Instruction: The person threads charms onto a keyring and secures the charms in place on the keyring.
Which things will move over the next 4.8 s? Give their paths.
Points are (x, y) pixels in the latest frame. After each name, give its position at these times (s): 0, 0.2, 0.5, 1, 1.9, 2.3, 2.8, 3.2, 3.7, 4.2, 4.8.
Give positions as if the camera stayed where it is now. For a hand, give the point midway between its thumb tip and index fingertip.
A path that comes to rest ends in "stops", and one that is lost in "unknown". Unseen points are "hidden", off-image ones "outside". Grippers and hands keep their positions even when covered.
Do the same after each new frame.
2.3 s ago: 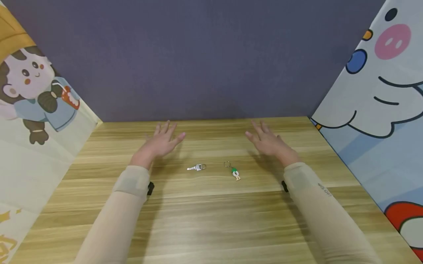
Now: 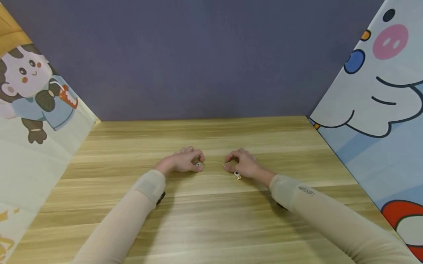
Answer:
silver key with small ring: (198, 165) (196, 164) (198, 165) (197, 163) hidden hidden (204, 157) (211, 154) (211, 154) (213, 158) (213, 158)
green and white charm keychain: (237, 174) (238, 174) (239, 174) (240, 174) (240, 174) (240, 172) (243, 164) (242, 158) (234, 157) (228, 161) (223, 166)
left hand: (204, 167) (202, 168) (202, 168) (202, 166) (200, 168) (202, 165) (210, 156) (211, 154) (210, 152) (211, 157) (212, 155)
right hand: (226, 165) (228, 167) (229, 170) (231, 168) (232, 169) (234, 162) (238, 154) (235, 152) (225, 151) (219, 156) (217, 158)

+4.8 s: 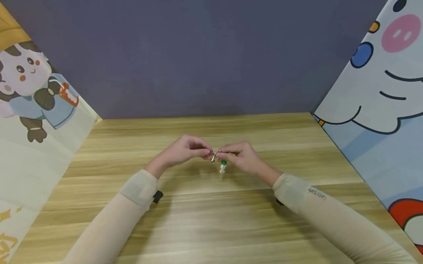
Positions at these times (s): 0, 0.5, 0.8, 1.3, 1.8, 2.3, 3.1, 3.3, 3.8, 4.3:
silver key with small ring: (213, 157) (218, 156) (216, 158) (215, 156) (213, 155) (213, 154) (214, 150) (214, 148) (218, 147) (215, 151)
green and white charm keychain: (223, 164) (228, 163) (227, 163) (227, 163) (226, 158) (225, 160) (222, 155) (222, 153) (226, 153) (227, 155)
left hand: (213, 154) (215, 155) (216, 156) (217, 155) (217, 151) (214, 150) (214, 145) (214, 142) (216, 141) (217, 144)
right hand: (218, 157) (221, 155) (221, 158) (220, 156) (219, 150) (217, 151) (218, 145) (218, 142) (222, 142) (220, 146)

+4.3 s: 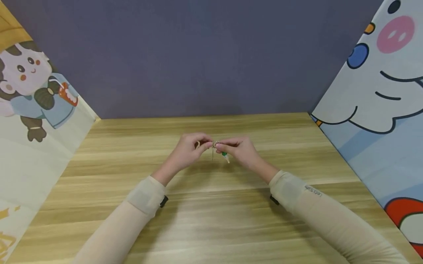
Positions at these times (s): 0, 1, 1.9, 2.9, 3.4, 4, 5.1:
silver key with small ring: (213, 150) (213, 147) (214, 149) (213, 146) (213, 143) (214, 140) (215, 138)
green and white charm keychain: (225, 155) (223, 151) (223, 153) (222, 149) (222, 147) stops
left hand: (215, 144) (212, 141) (215, 143) (212, 140) (212, 137) (213, 134) (215, 132)
right hand: (217, 145) (218, 142) (217, 144) (217, 140) (217, 136) (218, 132) (219, 130)

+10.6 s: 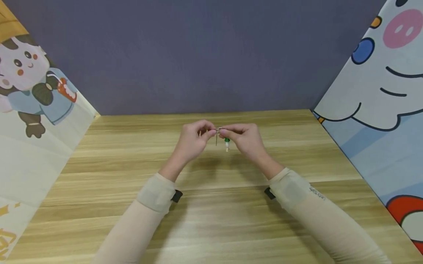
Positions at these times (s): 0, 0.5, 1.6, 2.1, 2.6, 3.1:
silver key with small ring: (217, 137) (217, 135) (213, 131) (208, 133) (207, 137) (205, 140)
green and white charm keychain: (227, 142) (227, 141) (228, 139) (232, 135) (234, 138) (234, 140)
left hand: (218, 131) (217, 131) (212, 126) (213, 134) (212, 139) (211, 140)
right hand: (221, 129) (222, 129) (222, 127) (226, 134) (232, 140) (234, 141)

